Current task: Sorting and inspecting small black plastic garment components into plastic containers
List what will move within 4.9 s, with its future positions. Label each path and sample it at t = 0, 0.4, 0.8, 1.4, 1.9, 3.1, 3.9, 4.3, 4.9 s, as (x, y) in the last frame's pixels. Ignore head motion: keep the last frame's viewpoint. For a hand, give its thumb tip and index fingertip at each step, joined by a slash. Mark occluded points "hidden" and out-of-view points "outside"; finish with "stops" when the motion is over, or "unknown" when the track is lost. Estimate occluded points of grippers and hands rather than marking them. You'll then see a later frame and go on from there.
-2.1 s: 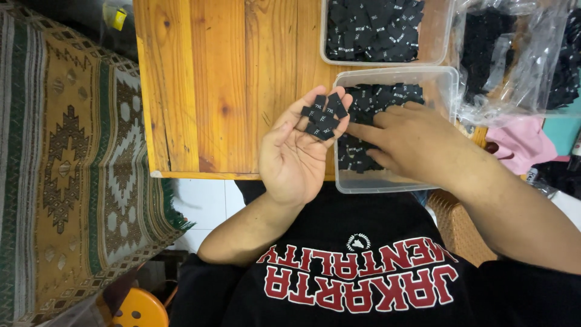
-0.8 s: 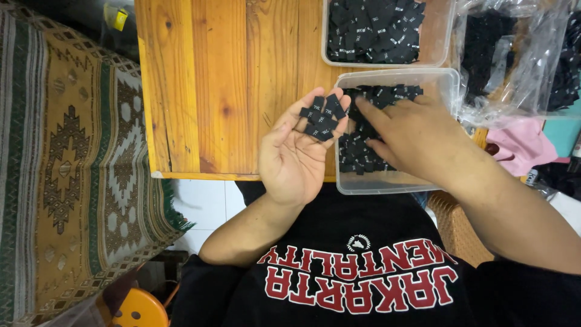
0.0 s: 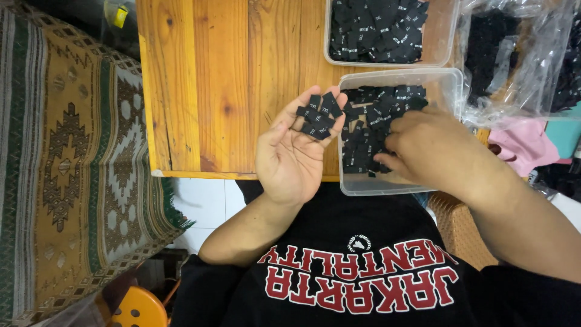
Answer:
right hand: (378, 161)/(399, 156) (378, 147)/(361, 114) (376, 149)/(355, 121) (375, 149)/(374, 127) (376, 141)/(357, 108) (373, 152)/(366, 112) (377, 171)/(369, 151) (403, 147)/(405, 145) (374, 158)/(355, 130)

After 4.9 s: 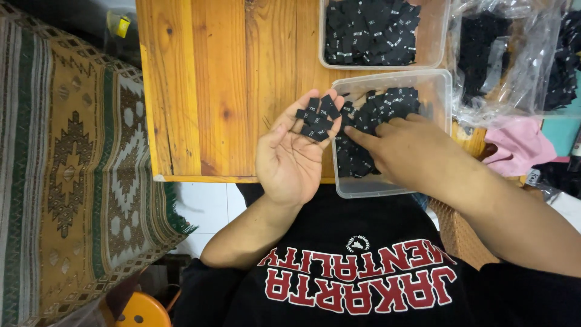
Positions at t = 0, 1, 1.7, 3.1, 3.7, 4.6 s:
bunch of black size labels: (318, 118) (313, 116) (313, 117) (341, 141) (321, 129) (312, 137)
left hand: (285, 127)/(314, 95) (280, 125)/(310, 94) (281, 127)/(310, 94) (325, 138)/(350, 114) (308, 124)/(321, 113) (303, 115)/(307, 117)
right hand: (372, 159)/(353, 131) (379, 157)/(391, 154) (356, 140)/(362, 133) (356, 137)/(355, 132) (375, 142)/(376, 136) (374, 140)/(377, 138)

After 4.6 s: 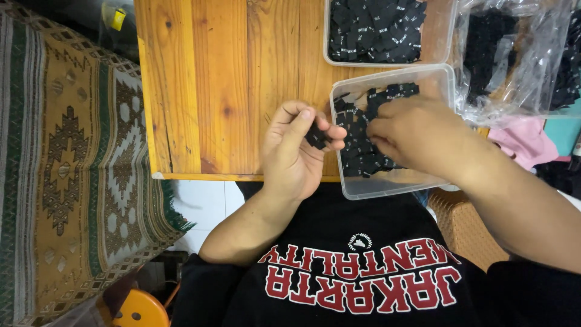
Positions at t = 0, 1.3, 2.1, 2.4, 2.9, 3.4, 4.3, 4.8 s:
bunch of black size labels: (317, 135) (318, 137) (333, 144) (306, 130) (313, 129) (310, 127) (315, 71) (300, 24)
left hand: (307, 113)/(311, 115) (297, 122)/(332, 101) (313, 125)/(353, 108) (280, 115)/(320, 94) (290, 115)/(327, 94) (286, 114)/(324, 92) (289, 49)/(334, 27) (264, 0)/outside
right hand: (377, 139)/(380, 136) (393, 128)/(388, 117) (364, 138)/(357, 134) (382, 127)/(374, 119) (358, 146)/(357, 129) (378, 128)/(376, 118) (440, 179)/(434, 176) (426, 181)/(423, 177)

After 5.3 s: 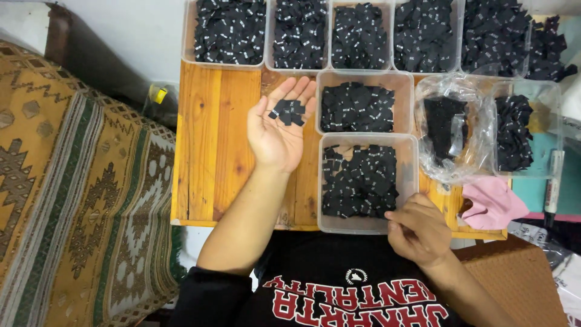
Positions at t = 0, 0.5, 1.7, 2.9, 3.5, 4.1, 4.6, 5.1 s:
black size label: hidden hidden hidden (280, 145) (282, 146) (282, 145) (297, 161) (294, 138)
black size label: hidden hidden hidden hidden hidden hidden (309, 156) (287, 128)
left hand: (264, 98)/(293, 79) (272, 87)/(302, 71) (369, 186)/(379, 172) (250, 119)/(272, 112) (252, 117)/(276, 114) (252, 116)/(276, 113) (273, 124)/(309, 123) (269, 99)/(305, 99)
right hand: (390, 218)/(386, 214) (386, 212)/(384, 209) (369, 189)/(373, 184) (328, 169)/(334, 163) (331, 162)/(333, 159) (323, 168)/(327, 165) (315, 160)/(315, 151) (342, 160)/(332, 141)

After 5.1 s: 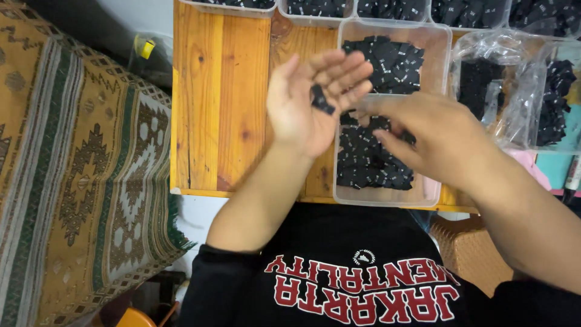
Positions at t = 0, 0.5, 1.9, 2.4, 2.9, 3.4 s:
black size label: (324, 106) (347, 73) (344, 73) (345, 74) (345, 73) (369, 125)
black size label: (317, 94) (341, 58) (339, 57) (339, 58) (339, 57) (378, 113)
left hand: (296, 56)/(343, 57) (320, 25)/(366, 30) (309, 28)/(357, 33) (313, 26)/(365, 34) (314, 24)/(367, 30) (396, 88)/(433, 108)
right hand: (375, 133)/(367, 110) (378, 179)/(378, 170) (367, 172)/(372, 172) (376, 168)/(368, 142) (367, 149)/(376, 155) (422, 128)/(419, 132)

